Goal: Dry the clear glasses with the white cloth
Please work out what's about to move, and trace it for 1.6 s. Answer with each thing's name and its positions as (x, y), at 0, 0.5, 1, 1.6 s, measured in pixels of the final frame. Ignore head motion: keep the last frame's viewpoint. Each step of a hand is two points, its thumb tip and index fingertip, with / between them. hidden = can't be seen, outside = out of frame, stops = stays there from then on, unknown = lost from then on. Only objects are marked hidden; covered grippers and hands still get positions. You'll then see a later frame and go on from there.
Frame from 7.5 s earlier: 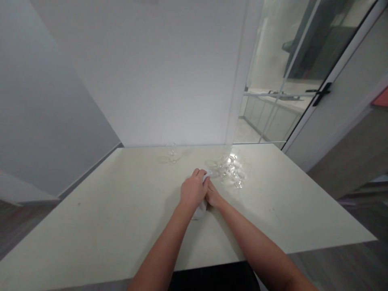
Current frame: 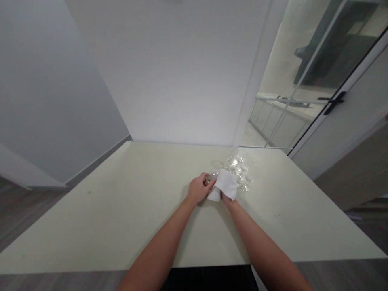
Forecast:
white cloth: (224, 185) (218, 192) (219, 190) (219, 188)
left hand: (213, 181)/(211, 179) (211, 189)/(212, 190) (208, 185)/(211, 175) (209, 175)/(212, 179)

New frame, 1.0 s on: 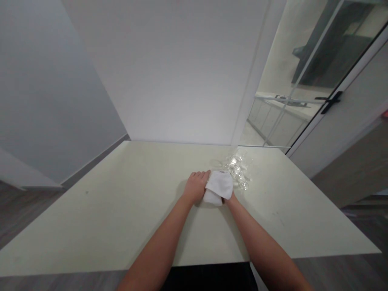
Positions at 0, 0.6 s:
left hand: (207, 184)/(210, 174) (208, 174)/(211, 178)

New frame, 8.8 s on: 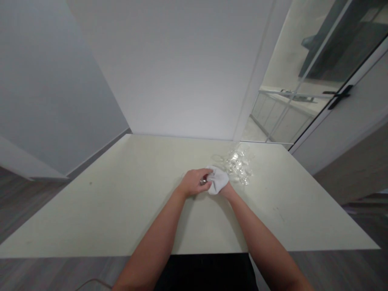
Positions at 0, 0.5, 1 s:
left hand: (211, 184)/(214, 172) (214, 177)/(208, 175) (215, 177)/(207, 178)

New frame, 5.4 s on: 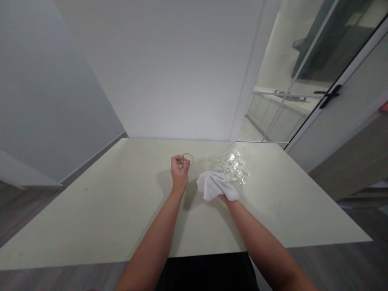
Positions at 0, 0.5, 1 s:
clear glass: (184, 161) (195, 171) (198, 173)
left hand: (188, 160)/(184, 158) (193, 168)/(199, 167) (205, 177)/(205, 169)

